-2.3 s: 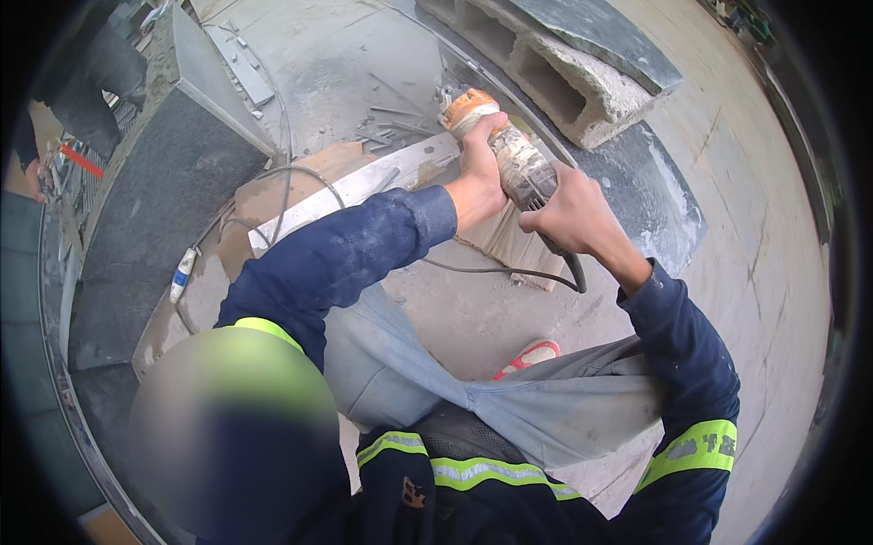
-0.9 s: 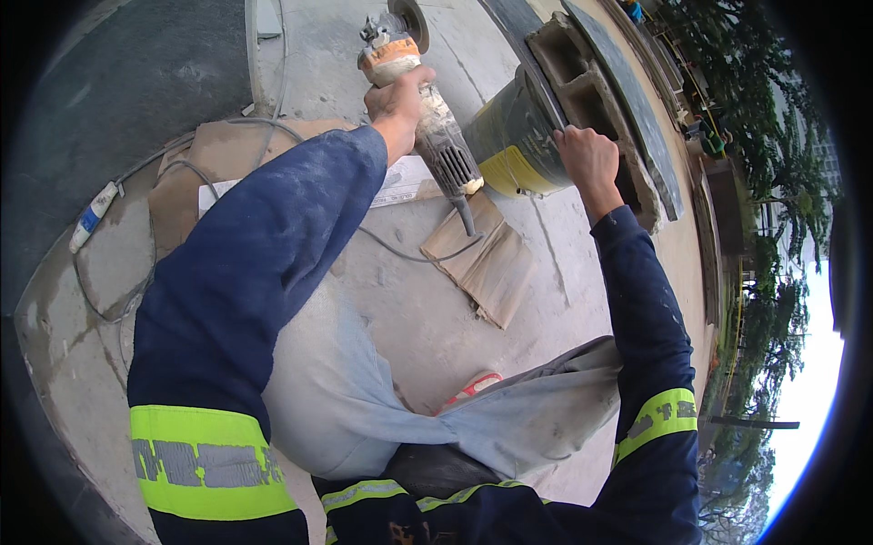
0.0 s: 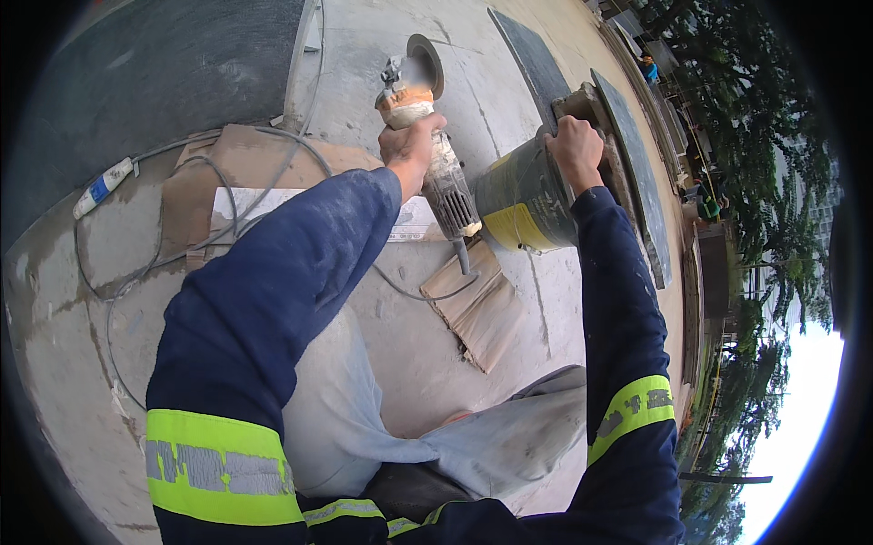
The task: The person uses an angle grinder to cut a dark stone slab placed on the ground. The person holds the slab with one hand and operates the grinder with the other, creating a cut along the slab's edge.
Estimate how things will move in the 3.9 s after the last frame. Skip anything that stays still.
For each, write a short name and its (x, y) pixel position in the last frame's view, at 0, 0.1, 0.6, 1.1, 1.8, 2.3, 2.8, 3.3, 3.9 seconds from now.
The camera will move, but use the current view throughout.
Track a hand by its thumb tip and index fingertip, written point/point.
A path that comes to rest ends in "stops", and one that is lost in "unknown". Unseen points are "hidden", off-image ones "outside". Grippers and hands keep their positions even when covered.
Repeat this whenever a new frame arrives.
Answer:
orange and gray angle grinder: (430, 147) (428, 150) (409, 149) (425, 156) (436, 159) (431, 162) (438, 162) (433, 165) (428, 161)
left hand: (441, 120)/(425, 128) (439, 125)/(423, 131) (417, 126)/(398, 132) (434, 126)/(412, 137) (445, 124)/(422, 133) (441, 125)/(419, 136) (446, 129)/(424, 134) (441, 131)/(420, 142) (434, 126)/(408, 138)
right hand: (549, 137)/(564, 135) (544, 123)/(561, 120) (548, 126)/(558, 115) (541, 107)/(558, 103) (571, 178)/(567, 128) (593, 244)/(579, 232) (584, 231)/(579, 221) (577, 184)/(567, 175) (608, 238)/(584, 231)

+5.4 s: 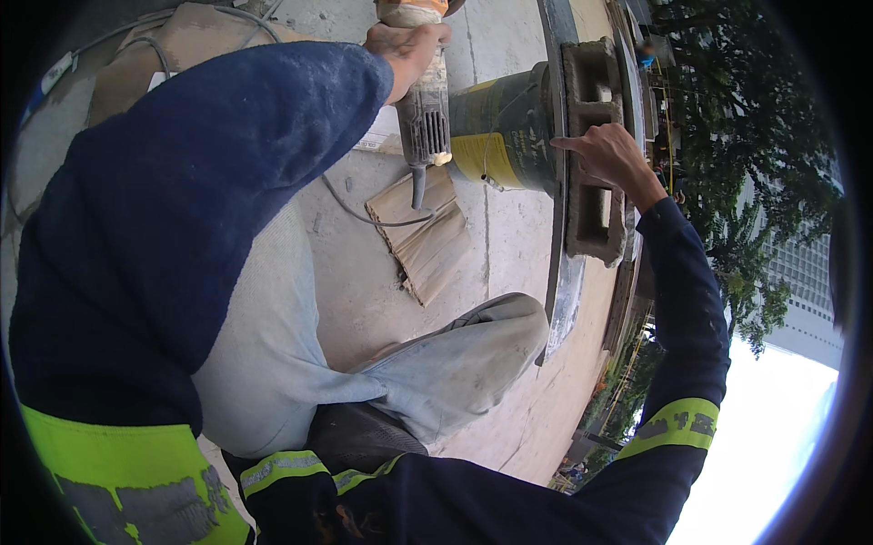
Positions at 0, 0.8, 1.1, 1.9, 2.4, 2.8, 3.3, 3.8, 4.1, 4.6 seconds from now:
left hand: (447, 34)/(417, 45) (456, 39)/(426, 47) (457, 42)/(427, 49) (445, 40)/(413, 50) (435, 35)/(405, 49) (428, 34)/(394, 44) (435, 35)/(398, 40) (433, 30)/(401, 36) (438, 32)/(404, 41) (449, 37)/(416, 45)
right hand: (589, 149)/(562, 142) (586, 168)/(561, 161) (588, 176)/(561, 174) (582, 97)/(556, 98) (577, 48)/(554, 50) (568, 33)/(551, 31) (564, 17)/(541, 5) (566, 31)/(546, 28) (573, 42)/(551, 38) (577, 106)/(557, 104)

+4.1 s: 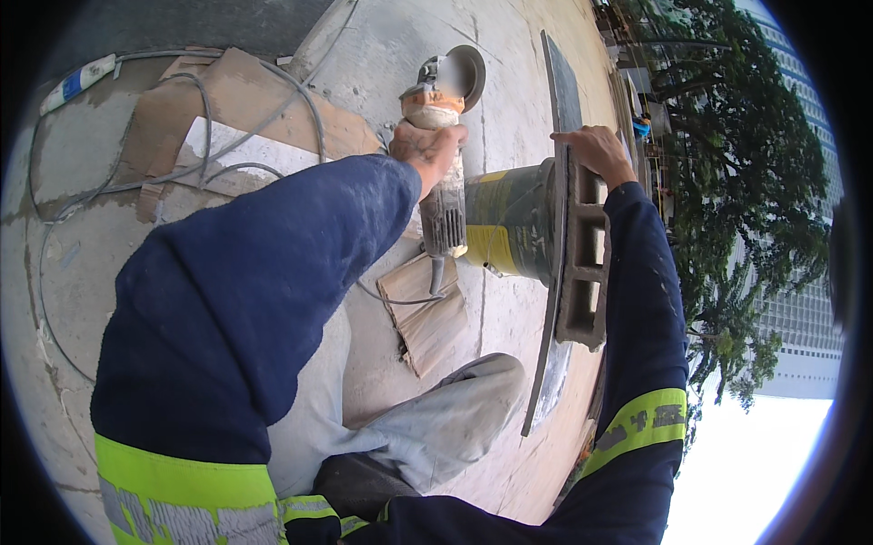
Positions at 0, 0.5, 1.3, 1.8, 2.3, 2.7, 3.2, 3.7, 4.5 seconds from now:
orange and gray angle grinder: (438, 166) (447, 172) (505, 175) (566, 247) (621, 305) (563, 310) (526, 326) (519, 328) (518, 327)
left hand: (463, 137)/(431, 138) (473, 144)/(442, 144) (510, 149)/(503, 148) (581, 236)/(570, 223) (652, 298)/(628, 278) (592, 298)/(573, 284) (546, 311)/(531, 307) (537, 310)/(523, 303) (535, 310)/(522, 307)
right hand: (578, 142)/(558, 137) (576, 204)/(558, 201) (486, 256)/(526, 216) (516, 317)/(534, 293) (558, 365)/(577, 328) (518, 373)/(542, 347) (502, 386)/(519, 364) stops

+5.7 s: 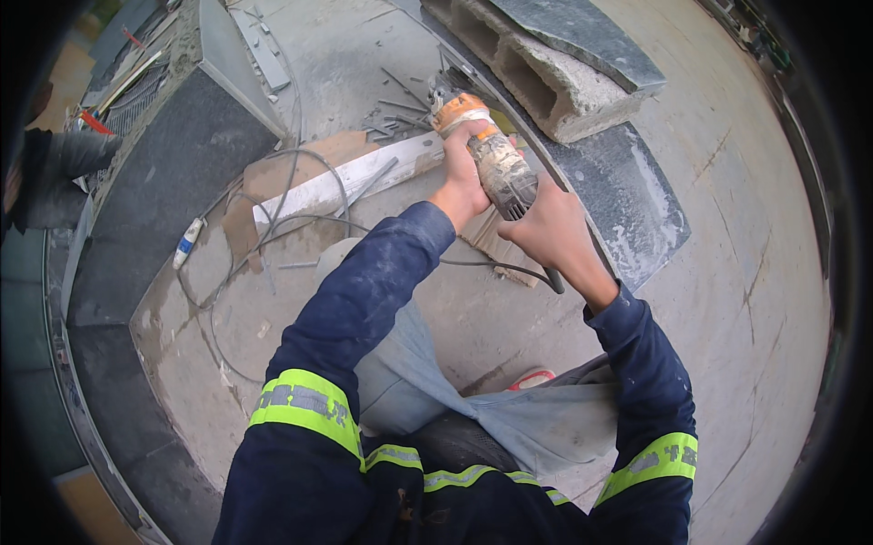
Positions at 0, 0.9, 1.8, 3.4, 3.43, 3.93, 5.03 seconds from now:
orange and gray angle grinder: (488, 150) (496, 165) (484, 144) (494, 167) (494, 166) (485, 148) (498, 171)
left hand: (479, 121)/(499, 131) (488, 136)/(510, 147) (477, 114)/(499, 127) (485, 136)/(508, 146) (484, 134)/(507, 145) unknown
right hand: (509, 225)/(536, 191) (519, 247)/(547, 213) (508, 214)/(535, 190) (517, 242)/(544, 218) (517, 240)/(544, 217) (512, 222)/(539, 201) (519, 248)/(545, 220)

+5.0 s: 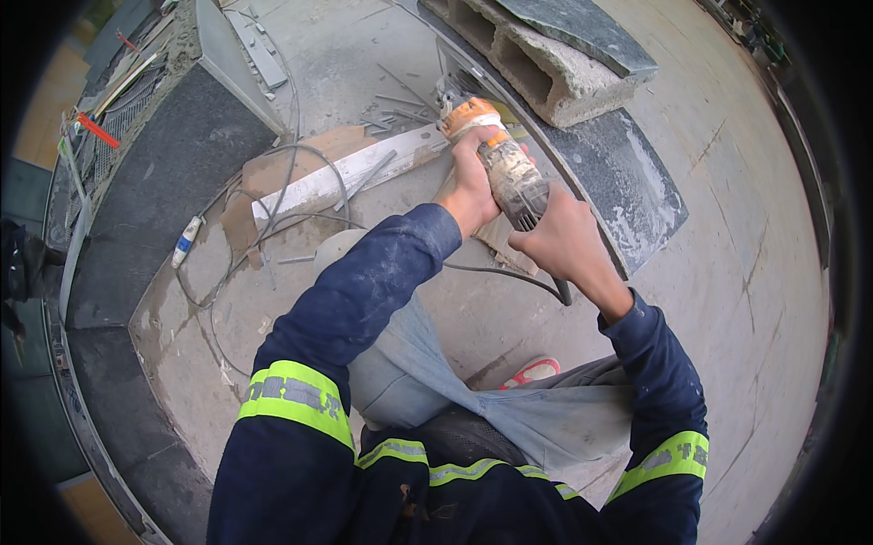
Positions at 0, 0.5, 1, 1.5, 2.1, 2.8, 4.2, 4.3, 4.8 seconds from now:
orange and gray angle grinder: (498, 157) (502, 166) (493, 151) (488, 139) (490, 143) (502, 164) (493, 149) (494, 147) (492, 142)
left hand: (487, 127)/(511, 140) (494, 137)/(518, 151) (486, 124)/(506, 133) (481, 110)/(504, 123) (482, 115)/(506, 128) (493, 133)/(518, 147) (487, 122)/(509, 136) (485, 121)/(508, 134) (484, 116)/(505, 129)
right hand: (520, 230)/(545, 203) (531, 247)/(554, 221) (521, 225)/(545, 200) (515, 211)/(541, 190) (517, 216)/(542, 192) (527, 242)/(552, 216) (518, 226)/(541, 204) (516, 225)/(539, 202) (513, 219)/(540, 195)

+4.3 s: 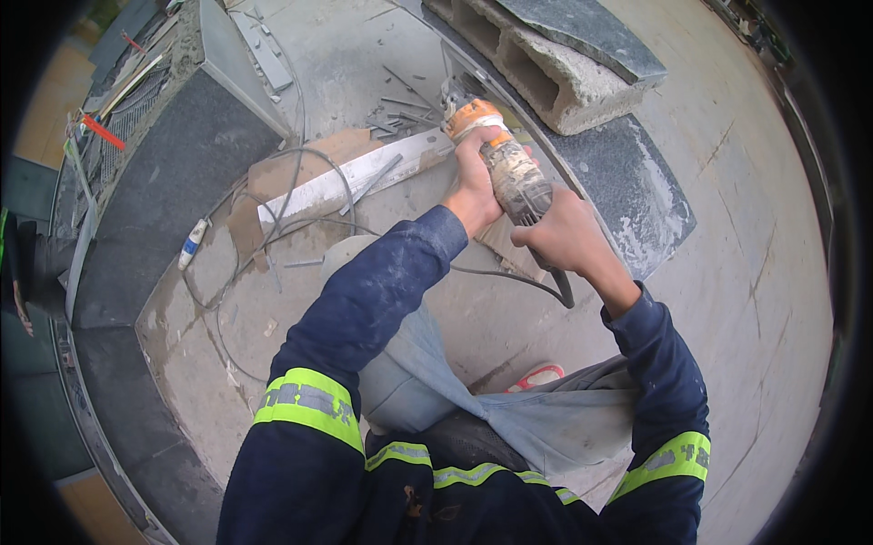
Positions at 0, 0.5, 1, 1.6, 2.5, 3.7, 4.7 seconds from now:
orange and gray angle grinder: (499, 154) (497, 149) (506, 168) (516, 186) (500, 159) (511, 178) (508, 174)
left hand: (490, 128)/(514, 140) (489, 123)/(511, 134) (497, 138)/(522, 153) (508, 154)/(533, 168) (492, 129)/(515, 143) (505, 148)/(531, 163) (501, 144)/(527, 160)
right hand: (521, 235)/(545, 210) (518, 229)/(545, 203) (525, 250)/(551, 221) (536, 272)/(562, 242) (524, 237)/(548, 209) (534, 264)/(561, 231) (531, 259)/(557, 224)

